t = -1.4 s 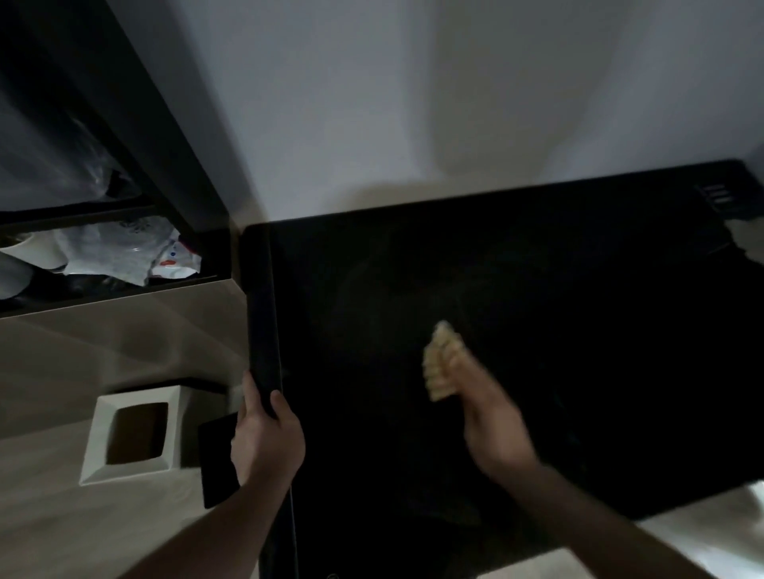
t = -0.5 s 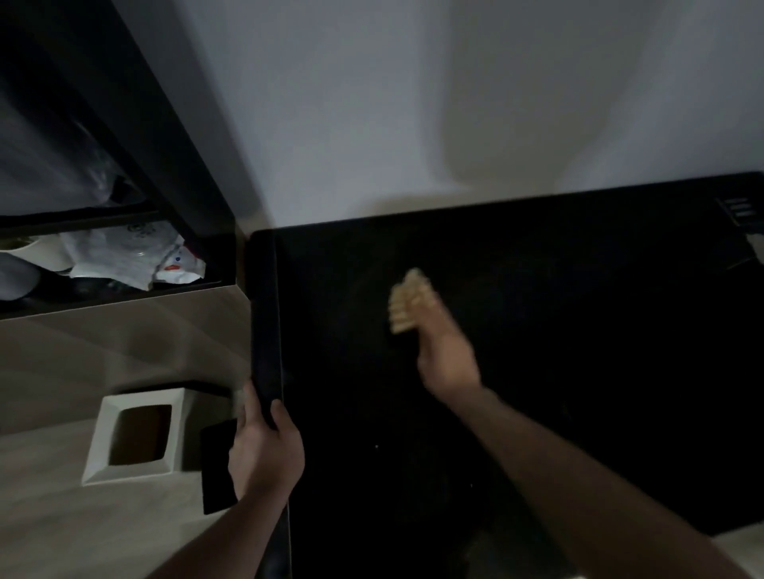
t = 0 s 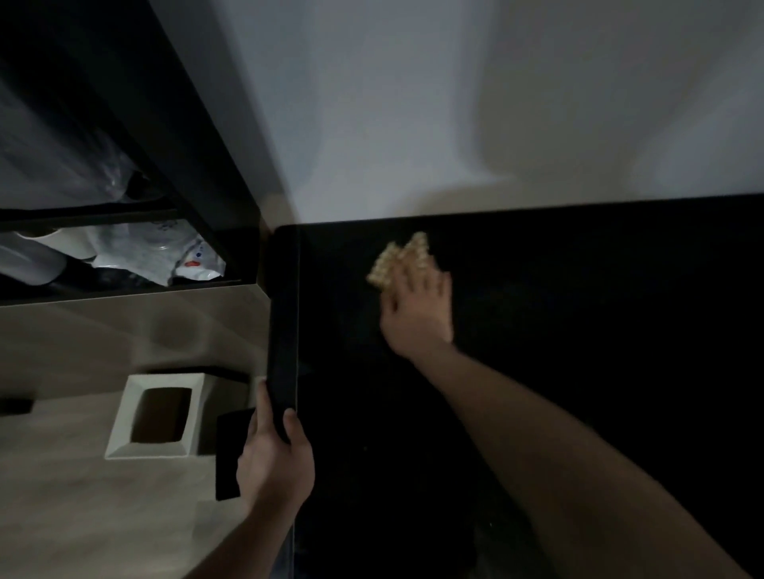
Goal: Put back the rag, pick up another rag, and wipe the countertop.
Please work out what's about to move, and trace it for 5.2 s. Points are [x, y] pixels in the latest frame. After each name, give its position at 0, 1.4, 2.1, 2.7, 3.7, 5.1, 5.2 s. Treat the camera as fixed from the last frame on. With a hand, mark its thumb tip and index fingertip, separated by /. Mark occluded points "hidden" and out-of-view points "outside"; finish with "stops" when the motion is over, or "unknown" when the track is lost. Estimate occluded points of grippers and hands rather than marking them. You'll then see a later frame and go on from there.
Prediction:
yellow checkered rag: [402, 264] [521, 430] [440, 573] [617, 432] outside [694, 402] outside
left hand: [289, 411]/[260, 379] [291, 413]/[260, 386] [291, 413]/[261, 385] [297, 419]/[271, 385] [605, 494]/[560, 441] stops
right hand: [391, 297]/[401, 268] [540, 470]/[524, 422] outside [609, 480]/[606, 431] outside [707, 429]/[687, 395] outside

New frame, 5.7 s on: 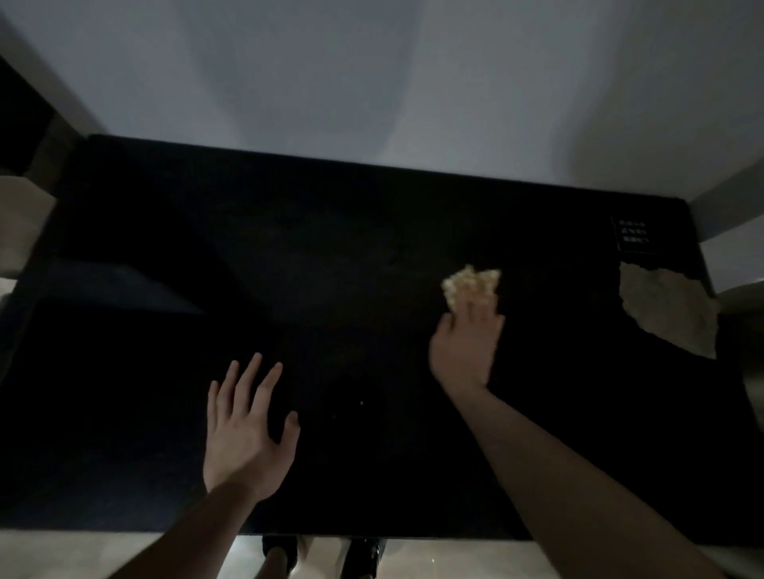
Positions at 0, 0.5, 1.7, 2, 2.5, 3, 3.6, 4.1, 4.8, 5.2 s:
yellow checkered rag: [472, 290] [419, 250] [537, 234] [397, 286] [485, 269] [447, 387] [573, 258] [429, 462] [426, 368] [498, 476]
right hand: [449, 322]/[458, 288] [427, 279]/[407, 252] [527, 256]/[536, 237] [404, 324]/[387, 291] [498, 293]/[482, 268] [459, 422]/[439, 382] [567, 284]/[575, 261] [448, 506]/[428, 464] [429, 409]/[426, 366] [520, 520]/[496, 475]

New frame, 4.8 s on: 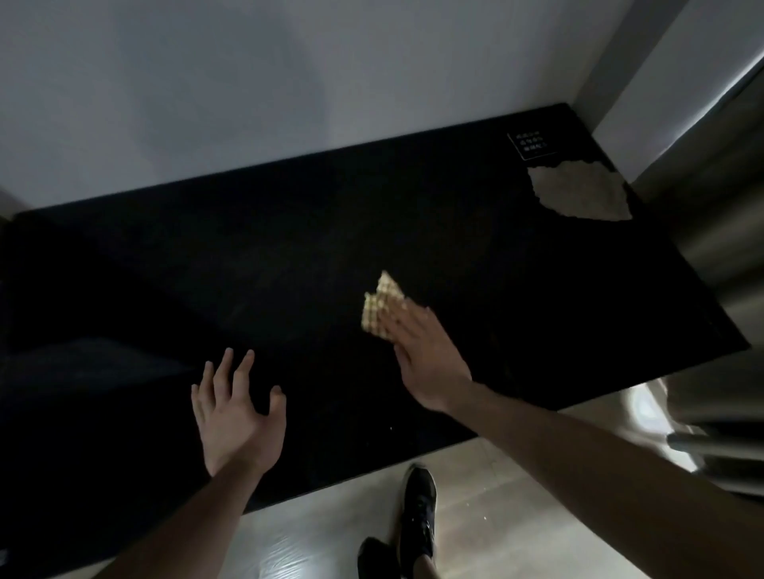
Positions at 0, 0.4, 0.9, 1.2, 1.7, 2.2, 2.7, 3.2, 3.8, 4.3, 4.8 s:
yellow checkered rag: [384, 308] [475, 373] [556, 304] [403, 372] [444, 204] [367, 255] [363, 305] [493, 212] [600, 190] [575, 116] [556, 118]
left hand: [274, 387]/[247, 353] [271, 388]/[245, 354] [273, 390]/[247, 354] [275, 387]/[247, 351] [274, 385]/[245, 351] [277, 386]/[245, 353] [284, 374]/[247, 348] [470, 288]/[465, 264] [596, 196]/[585, 196] [584, 101]/[582, 91] [576, 195]/[556, 185]
right hand: [399, 343]/[384, 307] [506, 404]/[473, 374] [545, 340]/[545, 308] [430, 377]/[395, 368] [444, 236]/[439, 214] [388, 252]/[363, 250] [400, 322]/[364, 302] [520, 225]/[496, 205] [655, 166]/[620, 141] [595, 104]/[594, 99] [604, 189]/[598, 162]

